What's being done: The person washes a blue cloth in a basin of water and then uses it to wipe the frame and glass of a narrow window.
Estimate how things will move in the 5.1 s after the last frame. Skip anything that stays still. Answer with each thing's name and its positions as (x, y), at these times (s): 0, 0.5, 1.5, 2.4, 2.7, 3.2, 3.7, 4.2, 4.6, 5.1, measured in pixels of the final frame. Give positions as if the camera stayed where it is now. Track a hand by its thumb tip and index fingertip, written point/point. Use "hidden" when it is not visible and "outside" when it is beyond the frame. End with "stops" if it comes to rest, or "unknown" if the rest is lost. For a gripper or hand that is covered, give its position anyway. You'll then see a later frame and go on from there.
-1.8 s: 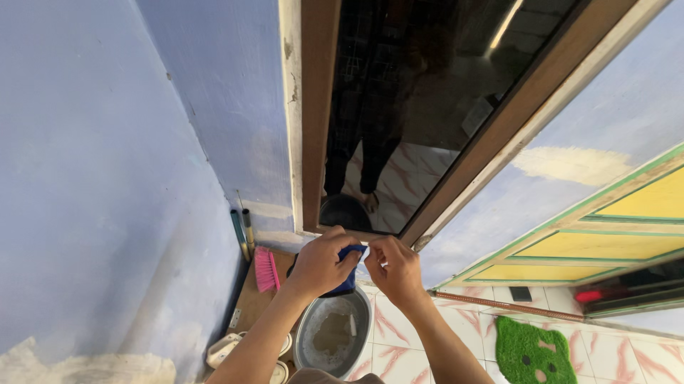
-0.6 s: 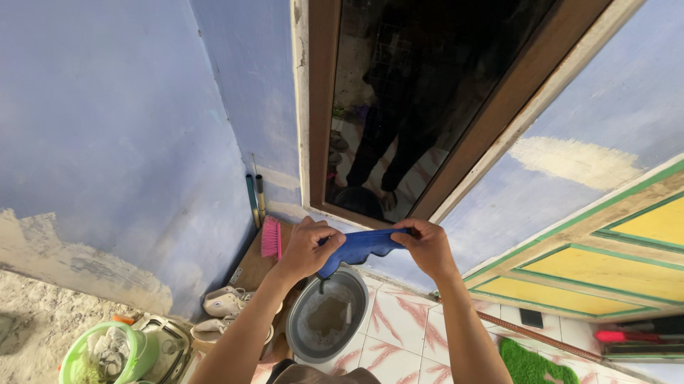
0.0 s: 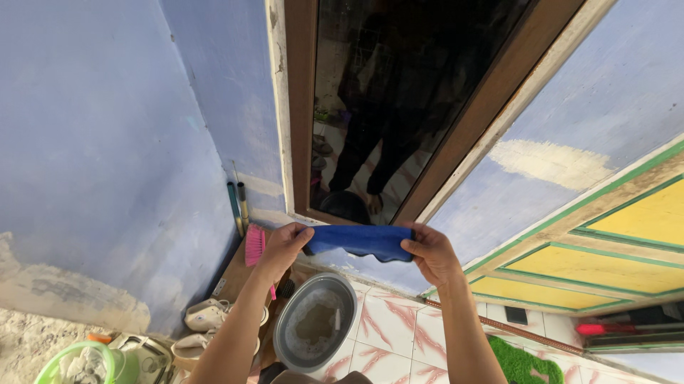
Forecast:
blue cloth: (360, 241) (356, 229) (439, 122) (334, 184) (365, 105) (332, 206) (416, 35) (366, 204) (418, 85) (369, 219)
left hand: (313, 229)/(315, 233) (338, 200)/(331, 204) (322, 90)/(307, 63) (298, 100)/(288, 78) (298, 106)/(289, 84) (297, 116)/(293, 96) stops
right hand: (404, 241)/(404, 227) (387, 226)/(373, 224) (410, 132)/(460, 123) (343, 194)/(326, 183) (342, 127)/(342, 101) (338, 218)/(325, 207) (379, 68)/(385, 26) (348, 212)/(355, 198) (377, 94)/(423, 80) (363, 207)/(371, 210)

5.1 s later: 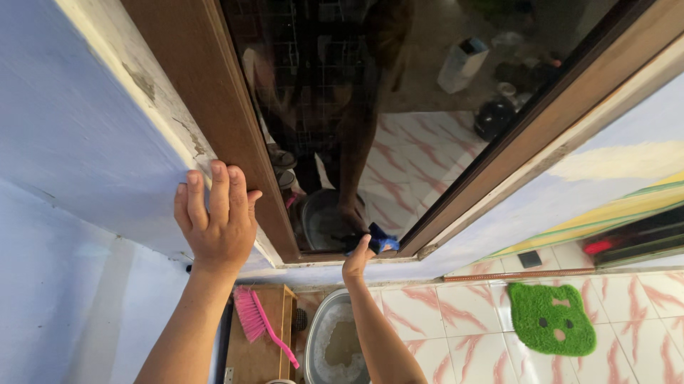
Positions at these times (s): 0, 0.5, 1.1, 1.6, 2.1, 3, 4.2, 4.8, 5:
blue cloth: (378, 241) (427, 199) (400, 226) (400, 237) (511, 68) (368, 133) outside outside hidden
left hand: (260, 190)/(234, 165) (258, 193)/(236, 166) (260, 191)/(235, 161) (258, 196)/(236, 166) (249, 194)/(233, 170) (188, 58)/(155, 1) unknown
right hand: (368, 233)/(374, 227) (403, 189)/(437, 189) (370, 234)/(402, 222) (403, 229)/(394, 218) (411, 84)/(522, 51) (344, 210)/(325, 130) (329, 95)/outside outside unknown

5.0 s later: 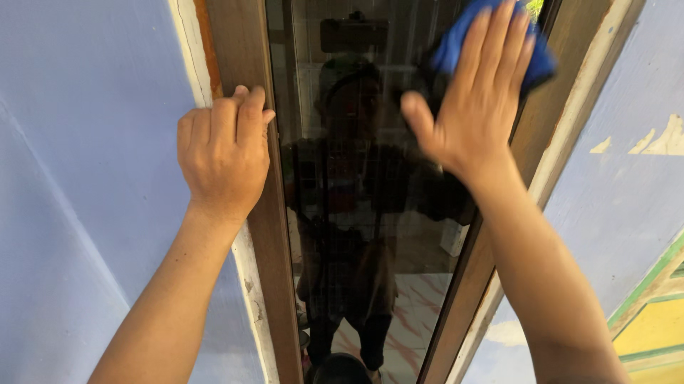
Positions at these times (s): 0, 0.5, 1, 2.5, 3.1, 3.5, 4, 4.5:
blue cloth: (494, 45) (435, 96) (318, 27) (300, 48) (330, 276) (335, 340) outside outside
left hand: (269, 101)/(256, 88) (263, 102)/(255, 71) (262, 106)/(255, 86) (269, 111)/(254, 71) (279, 254)/(272, 231) (284, 288)/(280, 270) (294, 381)/(287, 355) outside
right hand: (396, 107)/(469, 22) (374, 168)/(414, 86) (274, 127)/(288, 6) (277, 120)/(299, 22) (318, 304)/(309, 275) (340, 350)/(319, 342) outside outside

